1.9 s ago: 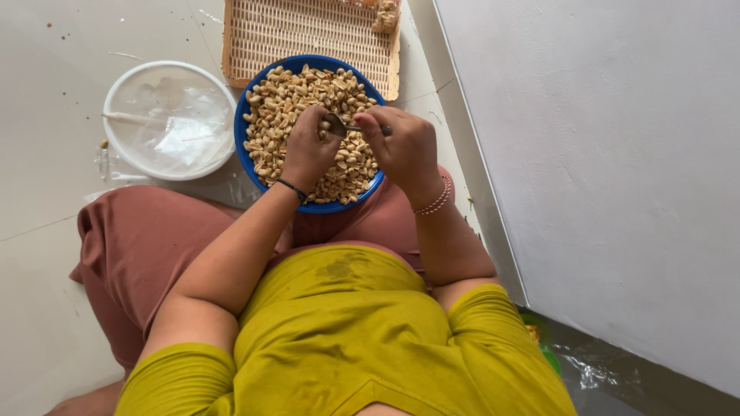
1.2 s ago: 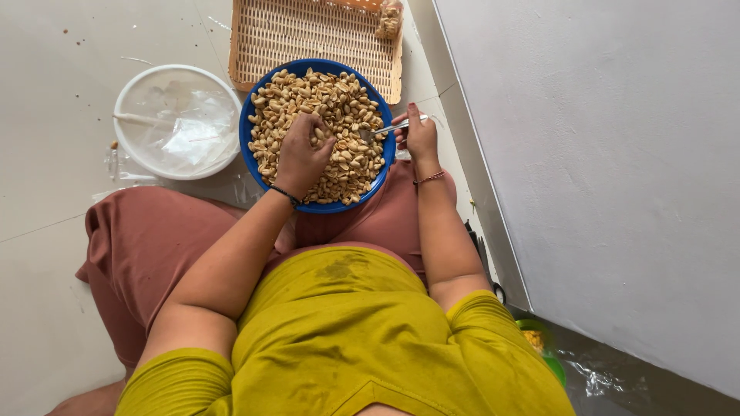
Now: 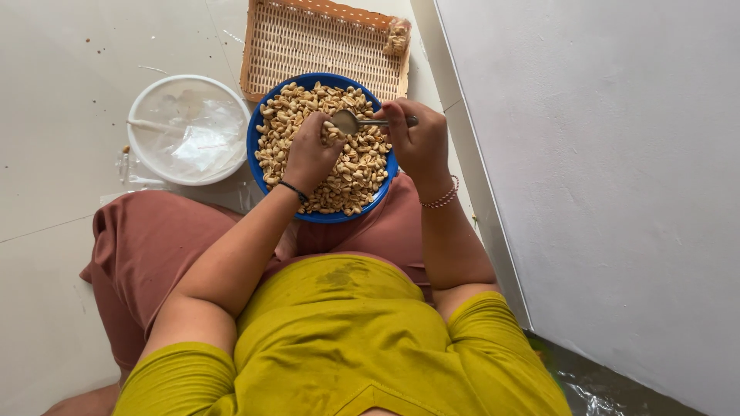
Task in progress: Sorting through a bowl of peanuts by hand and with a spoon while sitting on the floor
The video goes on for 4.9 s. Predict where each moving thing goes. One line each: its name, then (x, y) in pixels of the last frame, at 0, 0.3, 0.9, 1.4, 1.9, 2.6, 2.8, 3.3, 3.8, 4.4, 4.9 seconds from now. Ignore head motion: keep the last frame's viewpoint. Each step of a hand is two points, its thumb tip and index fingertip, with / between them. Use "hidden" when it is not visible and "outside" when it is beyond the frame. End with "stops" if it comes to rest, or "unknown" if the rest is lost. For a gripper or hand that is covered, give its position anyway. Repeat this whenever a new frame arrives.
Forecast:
metal spoon: (370, 121) (372, 126) (407, 123) (373, 126) (372, 133) (368, 137) (368, 137) (368, 138) (368, 138) (367, 138) hidden
small clear plastic bag: (331, 131) (328, 133) (327, 135) (331, 126) (337, 133) (338, 144) (338, 143) (337, 140) (340, 143) stops
left hand: (340, 138)/(331, 127) (342, 140)/(330, 125) (344, 145)/(327, 128) (347, 139)/(336, 125) (340, 135)/(339, 127) (337, 151)/(342, 140) (335, 150)/(341, 141) (333, 144)/(338, 139) (340, 141)/(343, 136) (339, 151)/(341, 141) (333, 141)/(329, 127)
right hand: (390, 101)/(377, 116) (395, 105)/(377, 121) (466, 91)/(429, 108) (343, 128)/(345, 118) (344, 132)/(344, 126) (346, 132)/(346, 136) (347, 130)/(345, 136) (346, 129)/(343, 135) (346, 131)/(343, 136) (346, 131)/(344, 139) (341, 142)/(343, 140)

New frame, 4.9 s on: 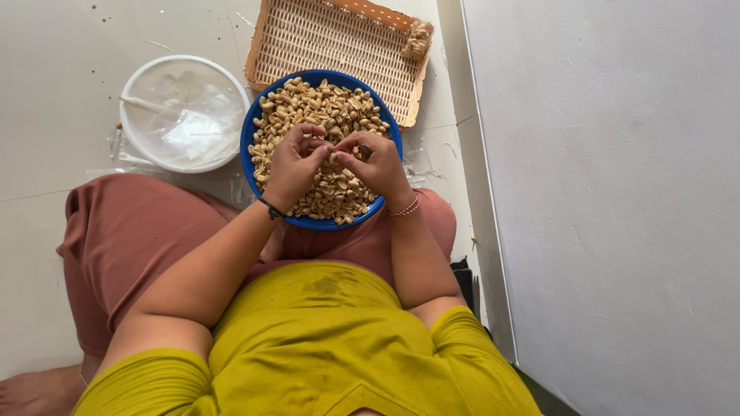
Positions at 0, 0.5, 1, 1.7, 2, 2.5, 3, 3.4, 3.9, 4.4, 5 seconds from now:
metal spoon: hidden hidden hidden hidden hidden hidden hidden hidden hidden (415, 177) (475, 94)
small clear plastic bag: (331, 155) (339, 156) (336, 153) (340, 154) (339, 154) (331, 157) (322, 157) (327, 157) (335, 158) (335, 163) (418, 51)
left hand: (328, 147)/(325, 132) (340, 153)/(339, 147) (343, 157)/(341, 143) (330, 154)/(337, 145) (330, 150)/(335, 149) (333, 158)/(335, 150) (324, 158)/(323, 138) (325, 155)/(322, 141) (340, 155)/(335, 144) (340, 154)/(340, 149) (300, 119)/(299, 100)
right hand: (333, 151)/(336, 150) (342, 146)/(341, 145) (344, 150)/(344, 145) (347, 159)/(346, 150) (347, 161)/(343, 155) (336, 154)/(337, 150) (331, 162)/(334, 152) (330, 162)/(334, 152) (335, 157)/(337, 152) (339, 161)/(338, 154) (430, 59)/(427, 60)

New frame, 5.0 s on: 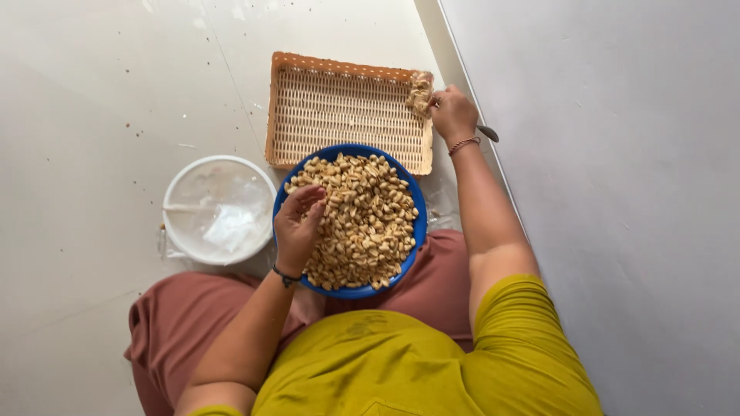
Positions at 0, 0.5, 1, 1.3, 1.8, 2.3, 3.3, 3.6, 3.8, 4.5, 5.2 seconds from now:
metal spoon: (483, 131) (474, 123) (474, 125) (473, 127) (475, 128) (493, 162) (502, 253) (502, 253) (501, 250) (484, 249) (464, 248)
small clear plastic bag: hidden hidden hidden hidden hidden hidden hidden (231, 203) (213, 205) (359, 222) (371, 240)
left hand: (320, 201)/(317, 184) (320, 190)/(318, 177) (320, 191)/(320, 178) (320, 192)/(319, 180) (320, 193)/(319, 181) (277, 185)/(273, 172) (239, 215)/(228, 193) (217, 204)/(216, 196) (196, 197)/(198, 203) (356, 239)/(350, 219) (368, 232)/(365, 222)
right hand: (432, 105)/(429, 107) (430, 100)/(428, 100) (424, 105)/(429, 100) (427, 103)/(430, 102) (431, 106)/(432, 100) (436, 124)/(438, 121) (440, 210)/(438, 204) (438, 212)/(435, 205) (429, 213)/(425, 205) (375, 222)/(374, 224) (379, 227)/(381, 227)

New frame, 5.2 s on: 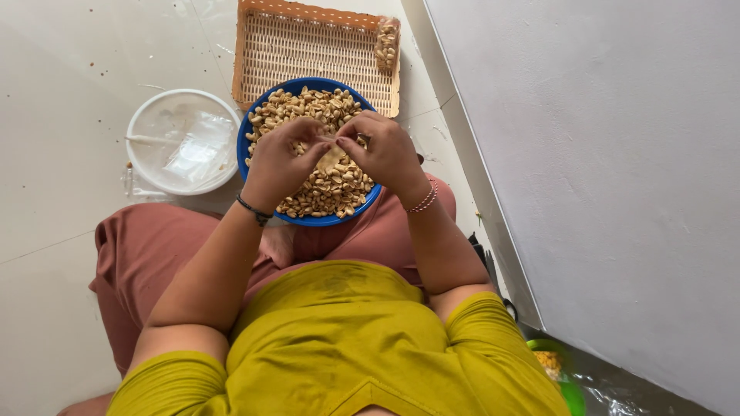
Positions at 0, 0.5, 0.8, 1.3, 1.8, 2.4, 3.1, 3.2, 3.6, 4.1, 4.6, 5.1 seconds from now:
metal spoon: (419, 158) hidden hidden hidden (394, 169) (398, 176) (397, 176) (396, 176) (398, 171) (401, 169) (407, 167) (396, 115)
small clear plastic bag: (330, 151) (330, 141) (315, 155) (319, 168) (314, 163) (317, 166) (317, 167) (318, 167) (320, 165) (318, 169) (320, 167) (302, 150)
left hand: (326, 142)/(323, 132) (316, 155)/(318, 158) (313, 159)/(315, 164) (320, 160)/(320, 165) (313, 172)/(316, 175) (316, 179)/(314, 181) (316, 178)/(310, 182) (314, 179)/(310, 183) (320, 187)/(320, 126) (326, 178)/(327, 150) (329, 175)/(325, 151) (315, 161)/(306, 133)
right hand: (337, 139)/(339, 138) (319, 163)/(318, 165) (323, 161)/(318, 164) (323, 163)/(323, 162) (325, 165)/(320, 167) (320, 173)/(320, 174) (326, 170)/(321, 175) (326, 171)/(321, 174) (325, 164)/(321, 166) (325, 167)/(322, 166) (327, 167)/(325, 166) (430, 95)/(389, 113)

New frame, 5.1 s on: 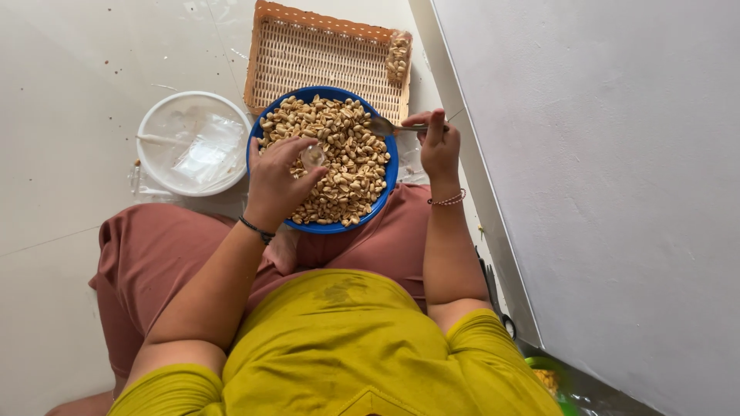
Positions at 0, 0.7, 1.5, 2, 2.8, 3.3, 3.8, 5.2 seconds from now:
metal spoon: (407, 127) (387, 145) (376, 125) (356, 125) (347, 139) (379, 131) (384, 145) (354, 150)
small clear plastic bag: (312, 157) (309, 141) (331, 141) (334, 140) (337, 144) (331, 143) (328, 142) (334, 150)
left hand: (325, 168)/(317, 141) (323, 152)/(312, 124) (338, 152)/(330, 126) (338, 153)/(331, 125) (347, 153)/(340, 127) (345, 153)/(334, 128) (340, 152)/(330, 125) (343, 156)/(337, 130)
right hand: (442, 109)/(400, 124) (411, 118)/(383, 139) (415, 90)/(380, 116) (363, 94)/(352, 123) (359, 115)/(356, 144) (397, 106)/(381, 134) (415, 121)/(388, 140) (378, 139)/(361, 154)

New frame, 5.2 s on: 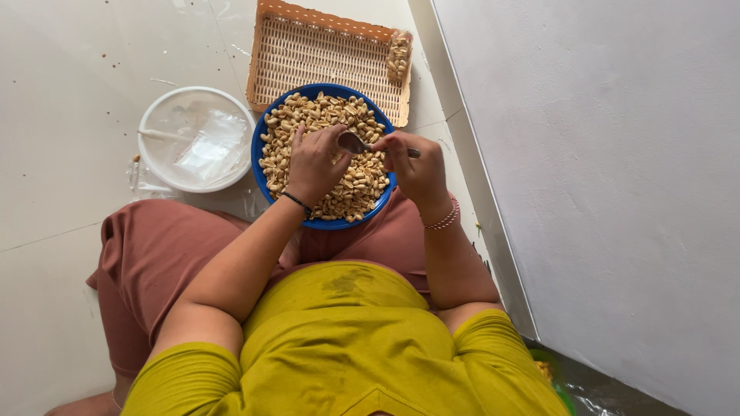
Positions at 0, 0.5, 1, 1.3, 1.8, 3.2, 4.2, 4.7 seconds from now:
metal spoon: (370, 147) (386, 172) (384, 187) (385, 183) (383, 181) (387, 179) hidden hidden
small clear plastic bag: (342, 148) (332, 138) (357, 140) (360, 143) (358, 144) (363, 141) (356, 142) (355, 133)
left hand: (351, 153)/(346, 128) (324, 145)/(342, 104) (355, 152)/(369, 104) (355, 129)/(355, 128) (349, 135)/(349, 133) (366, 146)/(365, 137) (357, 137)/(352, 132) (360, 145)/(343, 142)
right hand: (394, 135)/(375, 150) (422, 110)/(389, 130) (362, 136)/(363, 131) (366, 134)/(368, 131) (367, 137)/(367, 135) (367, 137)/(368, 136) (360, 141)/(360, 128) (362, 139)/(362, 134)

